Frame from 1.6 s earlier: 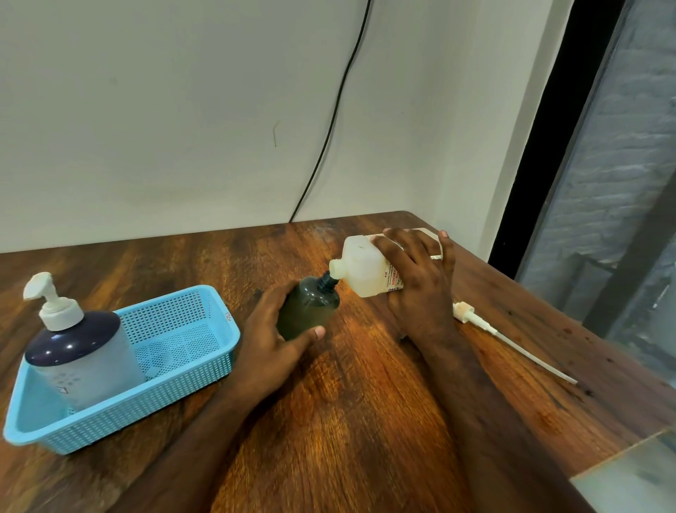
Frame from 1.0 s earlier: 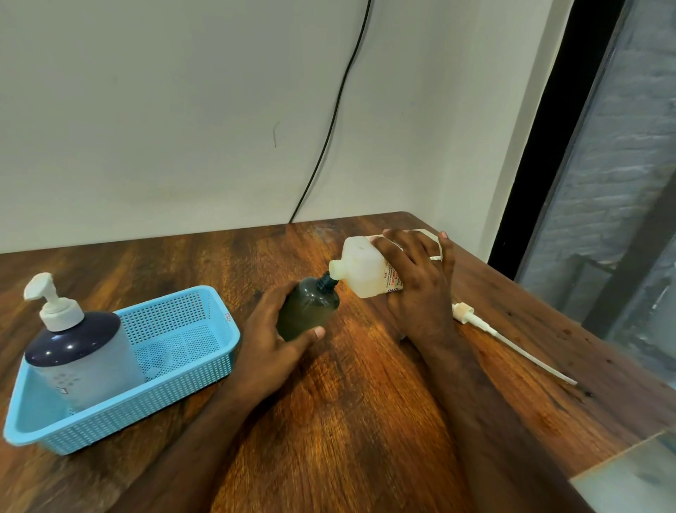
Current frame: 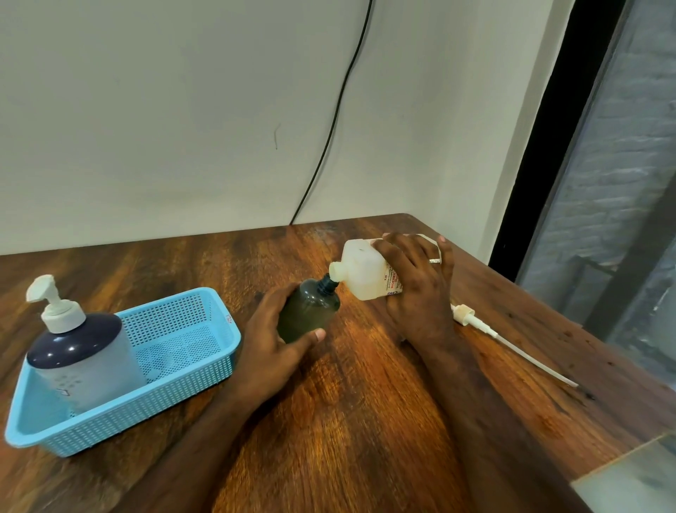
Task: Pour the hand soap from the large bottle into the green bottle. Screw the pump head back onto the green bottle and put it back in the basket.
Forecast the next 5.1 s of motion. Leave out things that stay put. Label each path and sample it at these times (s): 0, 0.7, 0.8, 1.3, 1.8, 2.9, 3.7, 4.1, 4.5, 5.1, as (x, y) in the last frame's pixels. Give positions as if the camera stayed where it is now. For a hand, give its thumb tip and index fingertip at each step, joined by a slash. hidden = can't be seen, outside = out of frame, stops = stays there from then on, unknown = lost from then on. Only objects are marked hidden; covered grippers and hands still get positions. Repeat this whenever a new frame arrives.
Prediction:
dark green bottle: (308, 309) (313, 317) (312, 317) (320, 321) (341, 331) (317, 318) (311, 313) (303, 310) stops
large translucent soap bottle: (381, 267) (369, 273) (367, 276) (363, 285) (371, 283) stops
dark pump head with yellowish tube: hidden hidden hidden hidden (440, 360) (381, 209) (312, 245) (306, 257) (303, 266) (303, 267)
left hand: (322, 331)/(302, 282) (327, 333)/(301, 288) (326, 333)/(301, 288) (335, 340)/(308, 289) (356, 357)/(328, 294) (333, 337)/(305, 290) (328, 328)/(302, 283) (320, 326)/(296, 282) stops
right hand: (367, 287)/(376, 243) (349, 290)/(387, 243) (346, 289)/(384, 244) (344, 295)/(383, 247) (396, 302)/(425, 267) (380, 203)/(390, 192) (308, 247)/(311, 228) (306, 263)/(303, 245) (290, 279)/(302, 259) (280, 281)/(303, 248)

